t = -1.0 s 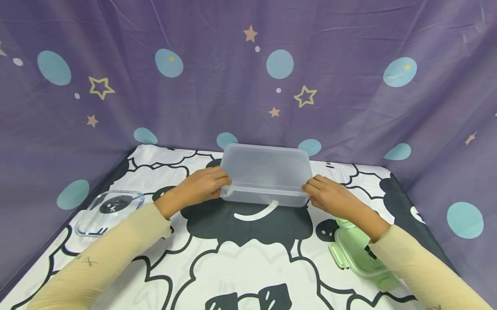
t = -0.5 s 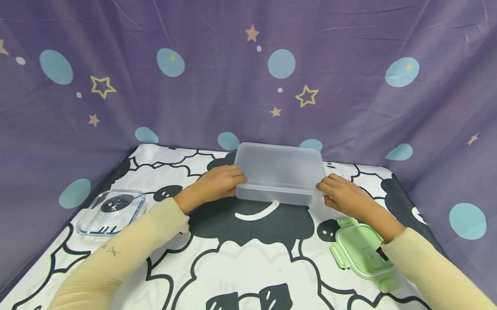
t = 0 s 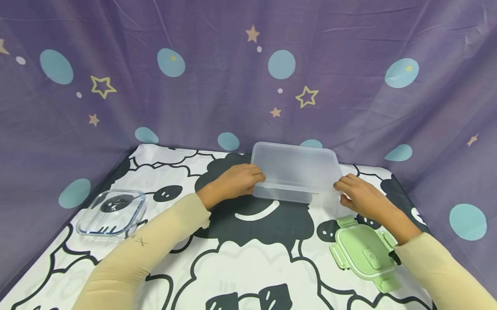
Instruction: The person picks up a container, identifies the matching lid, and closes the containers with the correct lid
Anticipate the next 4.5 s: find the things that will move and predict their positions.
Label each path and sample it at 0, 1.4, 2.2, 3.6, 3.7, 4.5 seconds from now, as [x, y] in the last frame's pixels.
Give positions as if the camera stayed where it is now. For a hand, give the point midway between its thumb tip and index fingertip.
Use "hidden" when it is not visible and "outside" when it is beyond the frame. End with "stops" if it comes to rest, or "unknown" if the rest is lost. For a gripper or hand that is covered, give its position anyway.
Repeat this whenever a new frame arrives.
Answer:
large translucent rectangular plastic container with lid: [297, 172] [322, 167] stops
left hand: [252, 181] [282, 176] [260, 174] [135, 184] [126, 186] [101, 193]
right hand: [334, 194] [360, 189] stops

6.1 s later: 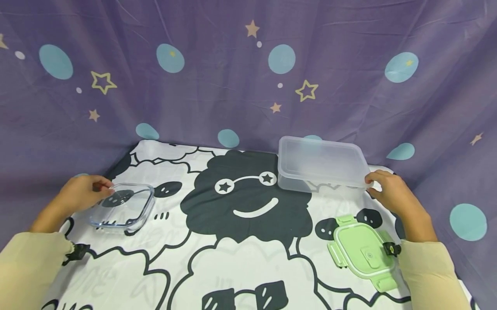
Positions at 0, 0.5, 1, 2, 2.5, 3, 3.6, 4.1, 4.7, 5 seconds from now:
square clear glass container: [122, 208] [137, 207] [152, 207] [174, 207] [190, 209] [205, 208] [220, 208] [236, 208] [248, 206] [251, 205]
left hand: [109, 189] [122, 190] [136, 190] [159, 190] [174, 191] [187, 190] [203, 189] [219, 189] [229, 189] [232, 188]

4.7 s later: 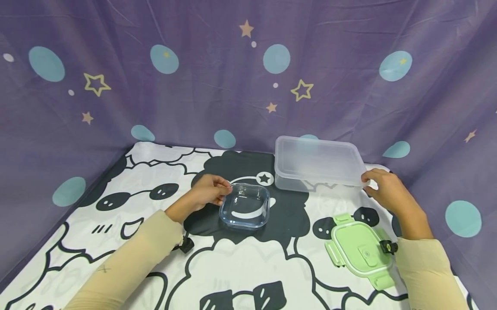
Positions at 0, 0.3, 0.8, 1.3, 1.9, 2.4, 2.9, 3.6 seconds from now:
right hand: [358, 185] [358, 185] [360, 186] [363, 185] [374, 198] [373, 212] [371, 222] [376, 226]

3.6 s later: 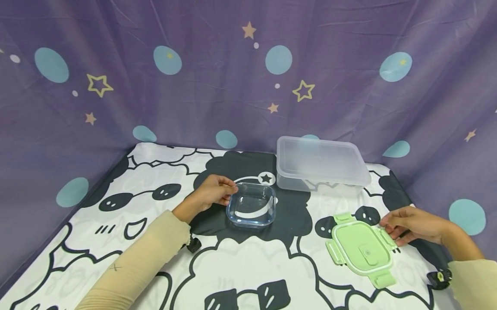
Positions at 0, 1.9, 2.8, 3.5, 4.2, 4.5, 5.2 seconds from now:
light green lid with four locking flaps: [361, 248] hidden [330, 205] [303, 183] [279, 169] [273, 166] [266, 167]
left hand: [231, 189] [231, 189] [231, 189] [232, 172] [236, 158] [237, 155] [231, 157]

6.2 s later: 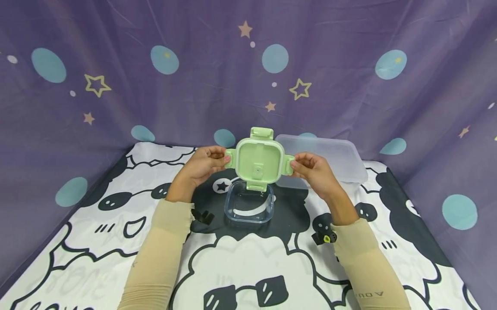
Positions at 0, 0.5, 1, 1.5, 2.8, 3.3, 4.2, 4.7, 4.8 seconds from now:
light green lid with four locking flaps: [259, 161] [261, 162] [260, 163] [259, 162] [254, 174] [252, 177] [254, 187] [251, 194] [251, 195]
left hand: [223, 157] [224, 159] [224, 162] [222, 160] [219, 176] [218, 178] [216, 189] [212, 197] [212, 199]
right hand: [285, 163] [285, 167] [285, 169] [285, 168] [281, 180] [280, 182] [282, 190] [281, 197] [279, 198]

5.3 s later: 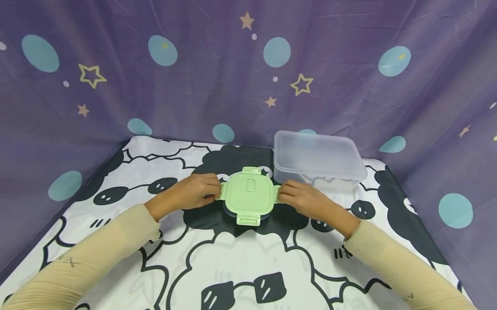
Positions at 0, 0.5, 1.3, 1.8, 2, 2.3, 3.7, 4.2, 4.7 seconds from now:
left hand: [210, 198] [209, 198] [209, 200] [211, 204] [212, 204] [215, 202] [221, 201] stops
right hand: [276, 199] [275, 200] [276, 200] [278, 201] [276, 202] [269, 201] [265, 199] stops

